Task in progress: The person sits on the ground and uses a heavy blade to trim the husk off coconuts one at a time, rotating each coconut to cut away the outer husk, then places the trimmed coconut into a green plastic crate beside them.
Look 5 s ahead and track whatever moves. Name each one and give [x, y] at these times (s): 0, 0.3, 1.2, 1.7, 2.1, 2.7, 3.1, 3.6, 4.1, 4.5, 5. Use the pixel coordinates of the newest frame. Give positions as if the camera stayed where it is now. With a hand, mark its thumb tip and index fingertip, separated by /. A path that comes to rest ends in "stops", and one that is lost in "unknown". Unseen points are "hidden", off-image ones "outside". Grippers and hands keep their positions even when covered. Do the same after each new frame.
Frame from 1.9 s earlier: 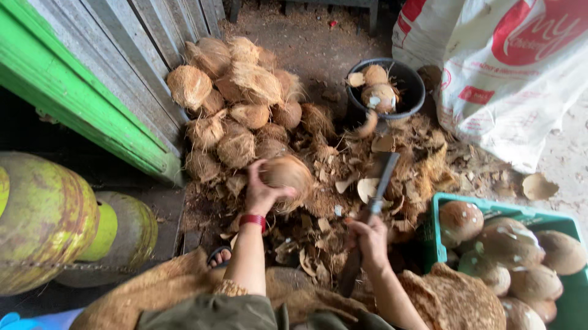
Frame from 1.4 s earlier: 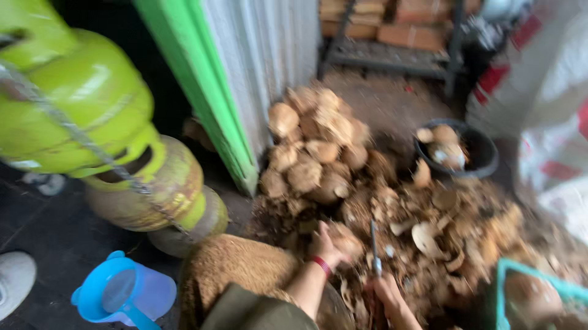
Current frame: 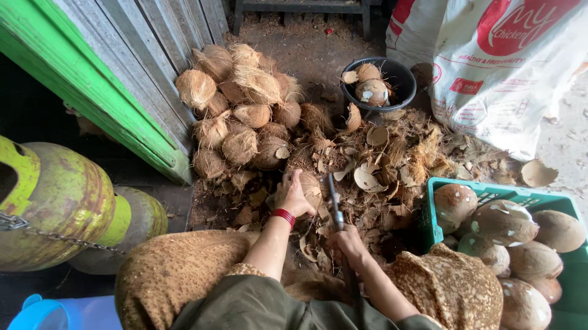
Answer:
brown coconut: [304, 191] [303, 191] [310, 190] [301, 199] [301, 195] [306, 185] [302, 182] stops
long-handled cleaver: [337, 216] [354, 212] [340, 201] [339, 213] [353, 194] [349, 197] [346, 196] [347, 198] [334, 209] [337, 200] [338, 211]
left hand: [313, 214]/[298, 171] [310, 212]/[294, 169] [329, 206]/[296, 169] [314, 201]/[296, 179] [309, 209]/[297, 174] [311, 182]/[282, 184] [309, 176]/[289, 162] [307, 178]/[281, 169] [303, 172]/[281, 174] [313, 202]/[304, 161] [311, 201]/[297, 160]
right hand: [327, 238]/[330, 236] [332, 222]/[337, 229] [331, 218]/[334, 217] [335, 229]/[339, 236] [335, 215]/[343, 219] [332, 219]/[336, 218] [335, 216]/[337, 215] [330, 215]/[334, 217] [321, 231]/[323, 227] [327, 221]/[330, 219] [326, 233]/[330, 236]

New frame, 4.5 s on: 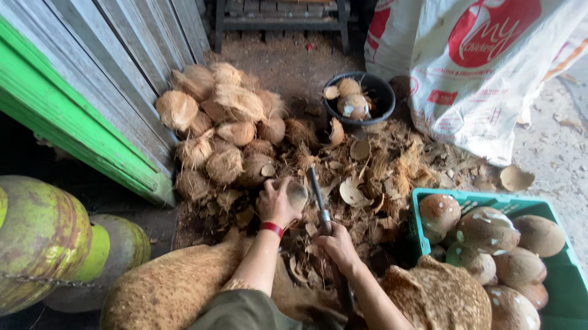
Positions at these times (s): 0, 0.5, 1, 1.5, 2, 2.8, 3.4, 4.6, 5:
brown coconut: [290, 195] [291, 197] [291, 206] [293, 198] [292, 200] [290, 191] [272, 209] [298, 205] [290, 204]
long-handled cleaver: [324, 217] [326, 227] [364, 194] [364, 194] [364, 194] [364, 194] [356, 195] [347, 209] [339, 238]
long strip of coconut husk: hidden hidden hidden hidden hidden [305, 260] [406, 212] stops
left hand: [301, 218]/[291, 177] [299, 217]/[284, 177] [303, 212]/[292, 186] [310, 201]/[295, 182] [304, 197]/[293, 181] [297, 173]/[278, 173] [276, 206]/[250, 206] [311, 225]/[286, 190] [300, 228]/[275, 182]
right hand: [317, 238]/[319, 235] [316, 250]/[320, 252] [337, 208]/[350, 185] [293, 226]/[318, 213] [295, 227]/[304, 229] [320, 270]/[344, 287] [358, 223]/[365, 210] [339, 220]/[350, 225] [327, 247]/[331, 245]

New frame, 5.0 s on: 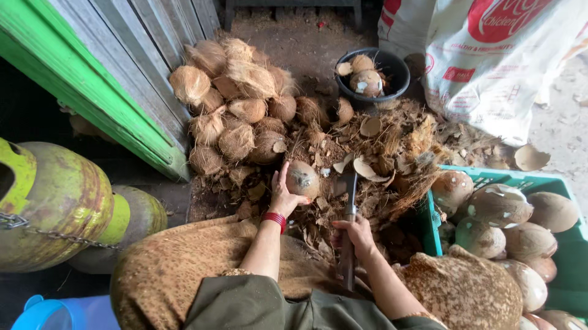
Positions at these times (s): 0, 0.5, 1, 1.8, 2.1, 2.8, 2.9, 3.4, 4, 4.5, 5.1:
long-handled cleaver: [350, 212] [336, 204] [327, 203] [341, 199] [334, 200] [330, 204] [329, 204] [327, 205] [338, 197] [330, 205] [344, 192]
left hand: [310, 203]/[286, 159] [306, 206]/[296, 164] [308, 205]/[292, 163] [312, 207]/[302, 166] [313, 204]/[304, 165] [312, 204]/[300, 165] [312, 204]/[302, 167] [312, 204]/[299, 166] stops
right hand: [336, 222]/[341, 220] [325, 225]/[331, 222] [313, 226]/[319, 223] [328, 216]/[333, 221] [328, 225]/[331, 220] [330, 223]/[324, 220] [326, 222]/[321, 217] [331, 219]/[323, 216] [337, 219]/[337, 215] [324, 228]/[328, 222] [335, 213]/[338, 214]

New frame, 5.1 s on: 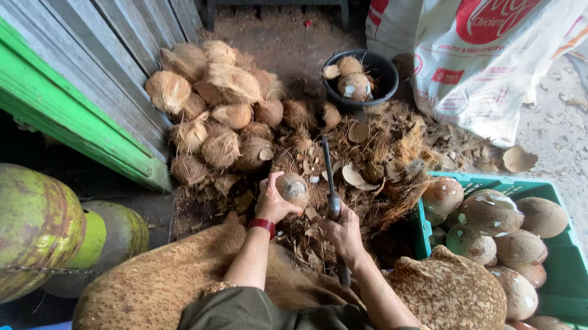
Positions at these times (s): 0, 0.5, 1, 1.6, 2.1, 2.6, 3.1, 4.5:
long-handled cleaver: [334, 202] [321, 211] [320, 214] [324, 212] [319, 210] [323, 215] [331, 205] [320, 212]
right hand: [325, 221]/[328, 222] [317, 226]/[319, 226] [316, 236]/[317, 234] [321, 233]/[323, 232] [317, 232]/[317, 228] [321, 233]/[320, 235] [320, 227]/[324, 224] [308, 232]/[310, 229]

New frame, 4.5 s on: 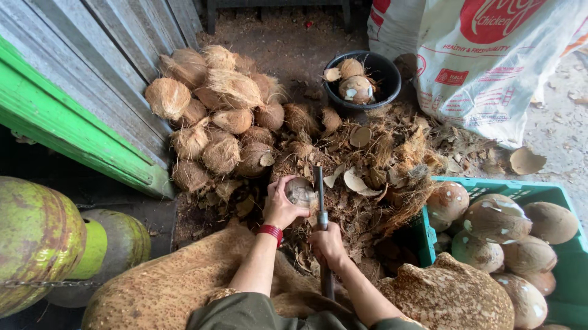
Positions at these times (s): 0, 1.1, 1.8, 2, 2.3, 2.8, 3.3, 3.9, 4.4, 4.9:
brown coconut: [299, 193] [294, 197] [292, 196] [294, 196] [291, 199] [291, 199] [290, 196] [290, 197] stops
left hand: [308, 215]/[291, 178] [306, 213]/[286, 180] [304, 212]/[283, 179] [305, 214]/[285, 183] [305, 209]/[282, 183] [304, 216]/[283, 180] [300, 216]/[290, 177] stops

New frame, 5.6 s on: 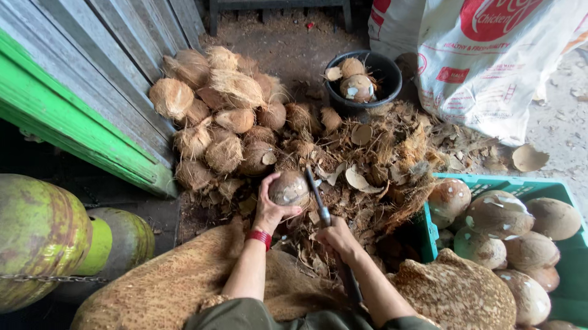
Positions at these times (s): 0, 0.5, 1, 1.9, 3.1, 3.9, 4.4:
brown coconut: [288, 191] [301, 189] [305, 188] [301, 189] [296, 192] [297, 190] [291, 195]
long-handled cleaver: [323, 214] [327, 203] [335, 198] [329, 203] [346, 209] [321, 211] [329, 217]
left hand: [300, 209]/[278, 174] [309, 210]/[298, 169] [312, 212]/[302, 169] [308, 211]/[299, 170] [304, 216]/[290, 173] [313, 212]/[294, 171] [301, 219]/[283, 179]
right hand: [320, 237]/[322, 236] [322, 217]/[324, 218] [331, 212]/[330, 214] [323, 222]/[326, 219] [329, 228]/[331, 227] [316, 229]/[321, 225] [323, 235]/[324, 235]

